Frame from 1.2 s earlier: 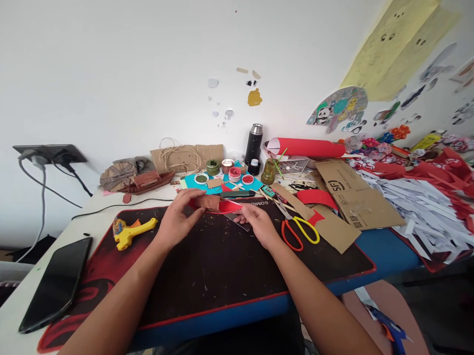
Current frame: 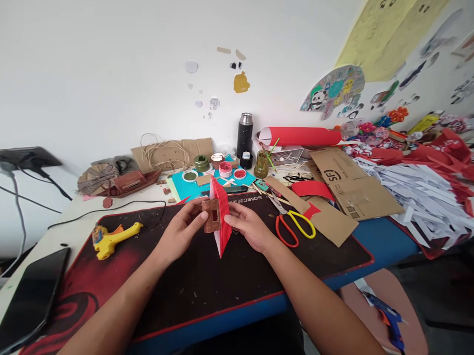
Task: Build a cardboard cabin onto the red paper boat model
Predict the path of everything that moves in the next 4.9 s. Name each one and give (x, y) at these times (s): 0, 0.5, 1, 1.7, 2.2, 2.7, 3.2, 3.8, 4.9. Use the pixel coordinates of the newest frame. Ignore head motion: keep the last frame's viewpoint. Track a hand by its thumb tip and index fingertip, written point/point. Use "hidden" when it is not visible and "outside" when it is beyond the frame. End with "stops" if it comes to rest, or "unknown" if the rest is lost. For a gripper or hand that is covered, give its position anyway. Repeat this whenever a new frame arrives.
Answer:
red paper boat with brown cabin: (218, 216) (221, 222) (220, 222) (221, 222) (223, 222) (230, 223) (230, 231) (225, 231) (205, 221)
left hand: (210, 211)/(212, 201) (216, 219)/(218, 205) (216, 216)/(218, 207) (216, 217)/(218, 207) (217, 218)/(219, 211) (212, 212)/(215, 205) (216, 222)/(220, 207) (209, 225)/(212, 209) (190, 217)/(205, 208)
right hand: (224, 217)/(220, 205) (224, 211)/(214, 211) (222, 214)/(214, 212) (222, 214)/(214, 211) (225, 211)/(216, 210) (233, 200)/(213, 214) (227, 206)/(210, 221) (219, 207)/(209, 222) (227, 215)/(227, 211)

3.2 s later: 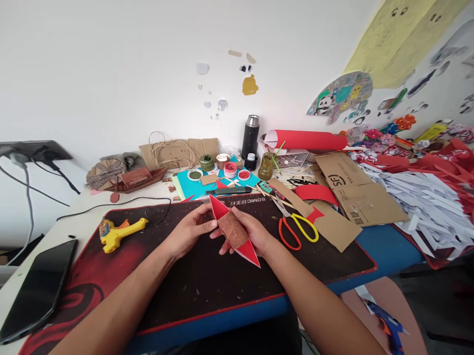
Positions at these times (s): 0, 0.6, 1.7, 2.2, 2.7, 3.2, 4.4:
red paper boat with brown cabin: (233, 231) (229, 230) (208, 220) stops
left hand: (220, 221)/(224, 207) (213, 224)/(216, 208) (194, 215)/(209, 207) (201, 222)/(219, 210) (202, 220)/(218, 210) (204, 221)/(217, 210) (197, 217)/(213, 214)
right hand: (232, 205)/(214, 220) (224, 206)/(213, 221) (230, 215)/(230, 211) (230, 216)/(229, 209) (233, 213)/(231, 217) (217, 218)/(217, 220) (217, 216)/(215, 215)

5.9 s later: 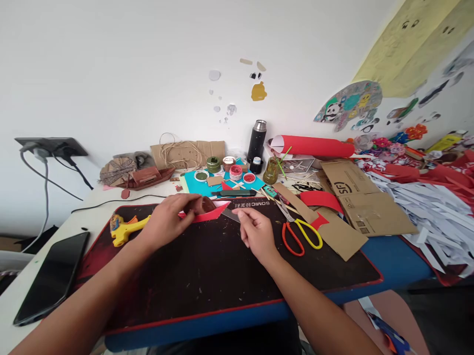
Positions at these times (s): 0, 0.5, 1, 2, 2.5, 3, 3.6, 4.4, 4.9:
red paper boat with brown cabin: (205, 210) (204, 223) (212, 232) (222, 234) (220, 233) (218, 227) (210, 217) (208, 212) (209, 213)
small translucent ruler: (231, 215) (228, 213) (224, 210) stops
left hand: (195, 209)/(201, 199) (197, 220)/(199, 209) (201, 223)/(208, 214) (205, 226)/(219, 220) (204, 226)/(217, 219) (205, 231)/(210, 219) (199, 218)/(205, 210) (198, 220)/(203, 201) (198, 219)/(203, 201)
right hand: (238, 211)/(230, 214) (216, 237)/(213, 213) (214, 244)/(211, 221) (225, 237)/(217, 218) (226, 238)/(216, 219) (227, 234)/(220, 215) (223, 226)/(226, 205) (225, 218)/(223, 208) (226, 216)/(223, 211)

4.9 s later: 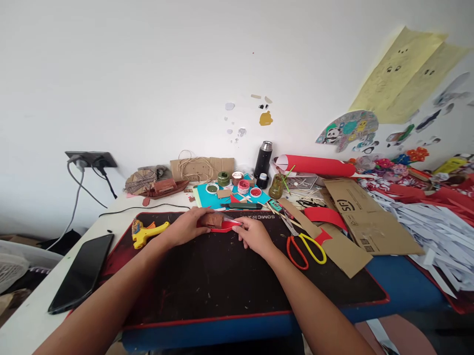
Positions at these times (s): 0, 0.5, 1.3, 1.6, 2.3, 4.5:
small translucent ruler: (231, 220) (239, 225) (243, 226) stops
left hand: (209, 228)/(213, 212) (216, 231)/(216, 204) (216, 226)/(215, 206) (216, 223)/(218, 211) (216, 223)/(218, 208) (204, 214)/(208, 200)
right hand: (234, 227)/(231, 222) (244, 217)/(242, 212) (242, 221)/(239, 223) (247, 216)/(245, 216) (247, 217)/(244, 216) unknown

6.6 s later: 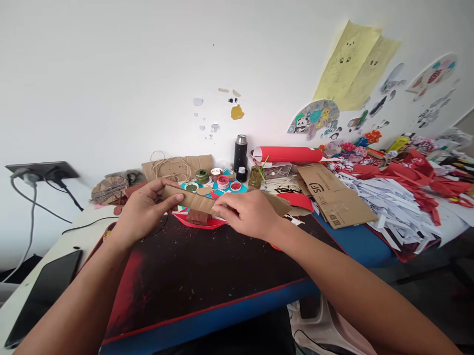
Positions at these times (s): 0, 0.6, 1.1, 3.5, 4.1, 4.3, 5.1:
red paper boat with brown cabin: (199, 219) (199, 219) (203, 219) (202, 257) (201, 262) (201, 261) (200, 227)
L-shaped cardboard piece: (256, 204) (243, 164) (248, 158) (199, 179) (187, 194) (184, 195) (236, 171)
right hand: (216, 206)/(217, 211) (228, 188)/(231, 201) (232, 189)/(240, 200) (207, 218)/(219, 224) (202, 232)/(215, 234) (202, 245)/(212, 245) (212, 218)/(224, 228)

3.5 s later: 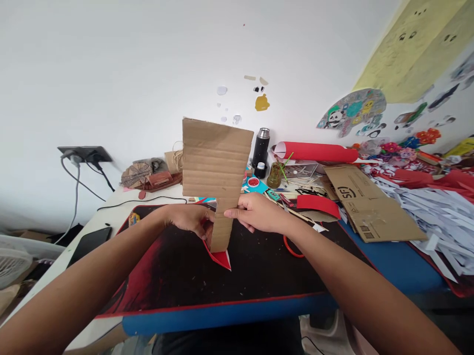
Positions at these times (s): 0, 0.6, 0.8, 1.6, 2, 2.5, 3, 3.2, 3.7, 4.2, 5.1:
red paper boat with brown cabin: (216, 250) (214, 255) (214, 255) (214, 220) (213, 216) (213, 216) (213, 216) (213, 215) (209, 209) (207, 215) (209, 217)
L-shaped cardboard piece: (218, 173) (205, 187) (202, 187) (257, 166) (266, 164) (273, 164) (273, 163) (273, 166) (301, 184) (327, 229) (323, 261)
left hand: (202, 240)/(209, 238) (204, 240)/(209, 238) (208, 234)/(217, 229) (211, 206)/(215, 213) (212, 202)/(223, 203) (214, 201)/(222, 205) (210, 201)/(216, 205) (208, 201)/(214, 204) (204, 200)/(204, 198) (200, 208)/(199, 201) (198, 211)/(213, 208)
right hand: (224, 214)/(236, 222) (218, 227)/(231, 231) (216, 239)/(226, 242) (228, 214)/(239, 225) (231, 207)/(240, 223) (232, 205)/(241, 223) (229, 206)/(239, 224) (230, 207)/(240, 226) (231, 217)/(243, 240) (231, 232)/(228, 231) (228, 234)/(222, 234)

